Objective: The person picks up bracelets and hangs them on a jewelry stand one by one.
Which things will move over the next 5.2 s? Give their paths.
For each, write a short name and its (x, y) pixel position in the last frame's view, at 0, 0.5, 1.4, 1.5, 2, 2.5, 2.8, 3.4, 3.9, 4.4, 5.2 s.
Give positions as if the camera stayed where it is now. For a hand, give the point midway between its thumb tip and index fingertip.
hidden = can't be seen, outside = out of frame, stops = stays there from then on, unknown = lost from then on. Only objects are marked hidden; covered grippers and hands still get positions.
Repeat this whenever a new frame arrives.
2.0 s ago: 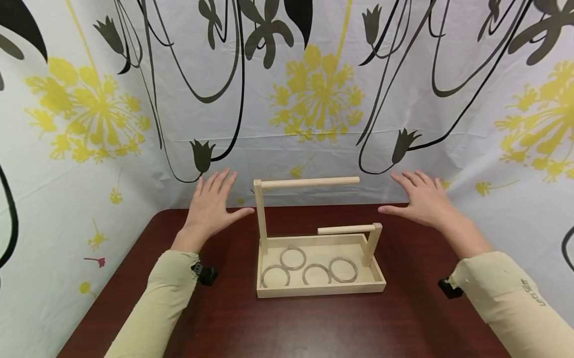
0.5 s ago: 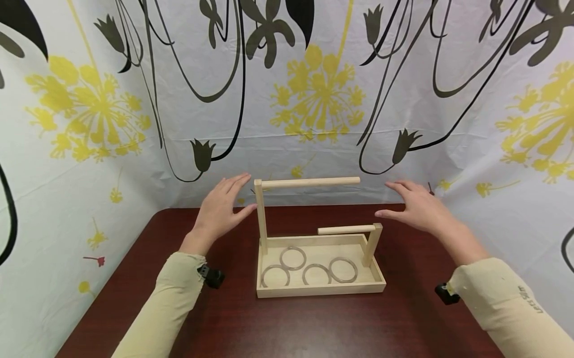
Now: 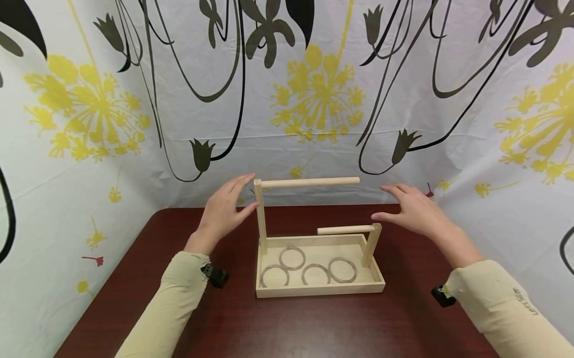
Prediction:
right hand: (382, 202) (379, 204) (363, 210) (360, 211) (343, 217) (330, 225) (318, 234) (301, 248) (295, 256) stops

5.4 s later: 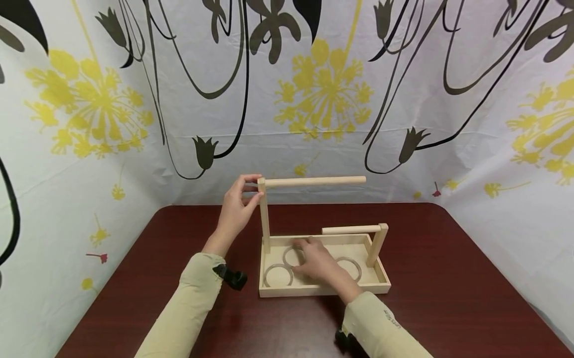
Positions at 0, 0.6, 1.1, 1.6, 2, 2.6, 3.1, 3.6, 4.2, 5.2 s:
pale pink bangle bracelet: (296, 258) (293, 255) (288, 250) (287, 241) (295, 231) (314, 217) (339, 200) (358, 189) (359, 188) (325, 187)
right hand: (297, 257) (297, 252) (290, 249) (289, 242) (297, 231) (316, 216) (341, 198) (362, 188) (365, 184) (354, 185)

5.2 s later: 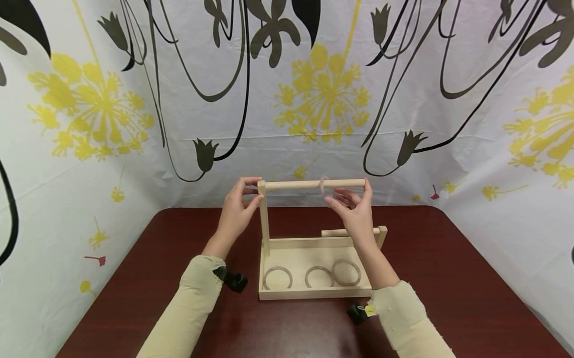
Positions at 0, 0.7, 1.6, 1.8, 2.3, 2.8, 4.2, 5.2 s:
pale pink bangle bracelet: (278, 279) (278, 279) (278, 279) (278, 279) (278, 279) (278, 271) (322, 209) (354, 186)
right hand: (353, 186) (341, 207) (281, 257) (276, 262) (274, 276) (278, 272) (321, 208) (357, 179)

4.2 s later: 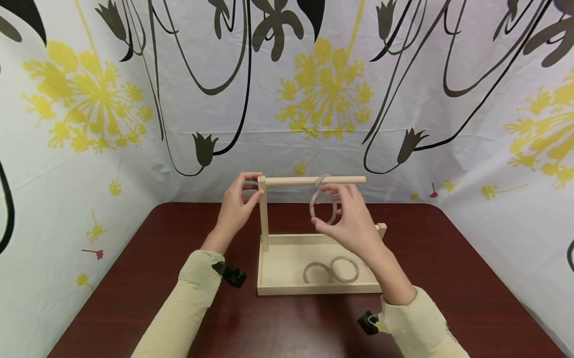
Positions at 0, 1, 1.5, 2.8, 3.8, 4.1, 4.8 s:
pale pink bangle bracelet: (324, 207) (356, 184) (342, 186) stops
pale pink bangle bracelet: (317, 274) (317, 274) (317, 274) (317, 274) (319, 274) (314, 269) (310, 247)
right hand: (323, 205) (358, 177) (362, 178) (373, 212) (378, 226) stops

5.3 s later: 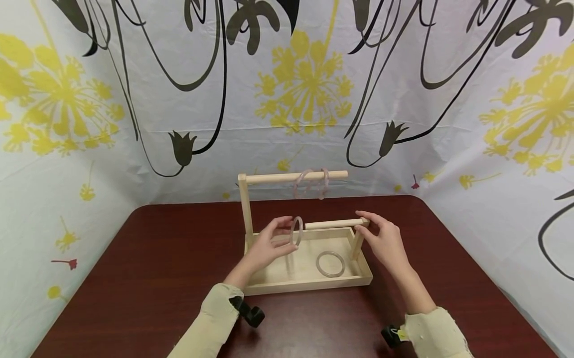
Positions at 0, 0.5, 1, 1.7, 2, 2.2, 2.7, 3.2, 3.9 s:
pale pink bangle bracelet: (297, 232) (310, 228) (325, 228) (332, 230) stops
pale pink bangle bracelet: (330, 264) (330, 264) (330, 264) (330, 264) (330, 264) (330, 264) (331, 264) (319, 258) (295, 234)
left hand: (300, 232) (314, 228) (327, 228) (336, 230) (334, 239) (334, 246) (337, 263) (326, 256) (301, 231)

